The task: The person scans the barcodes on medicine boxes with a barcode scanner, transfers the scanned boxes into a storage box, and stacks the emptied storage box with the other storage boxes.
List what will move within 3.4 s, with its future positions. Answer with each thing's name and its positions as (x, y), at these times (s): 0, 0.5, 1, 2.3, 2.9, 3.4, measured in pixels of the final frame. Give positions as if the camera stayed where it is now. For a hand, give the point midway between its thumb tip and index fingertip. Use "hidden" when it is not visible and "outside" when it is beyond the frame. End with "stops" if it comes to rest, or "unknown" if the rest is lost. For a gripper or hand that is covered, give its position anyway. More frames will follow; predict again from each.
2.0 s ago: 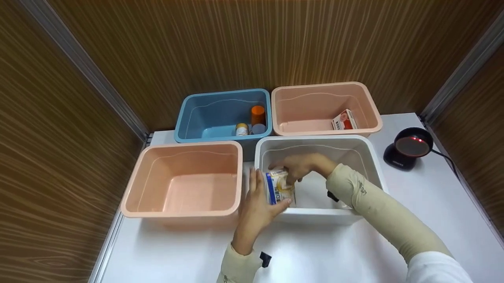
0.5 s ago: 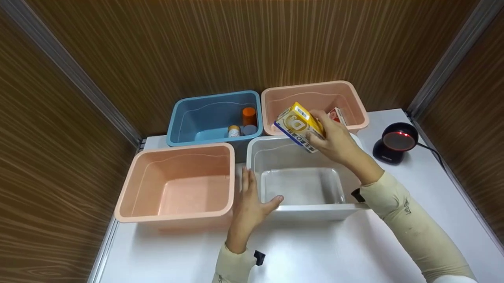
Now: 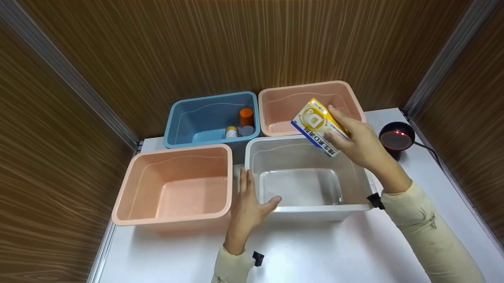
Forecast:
yellow, white and blue vitamin D box: (320, 128) (344, 138) (385, 158) (405, 166) (372, 120) hidden
right hand: (330, 120) (358, 132) (399, 152) (419, 157) (389, 115) unknown

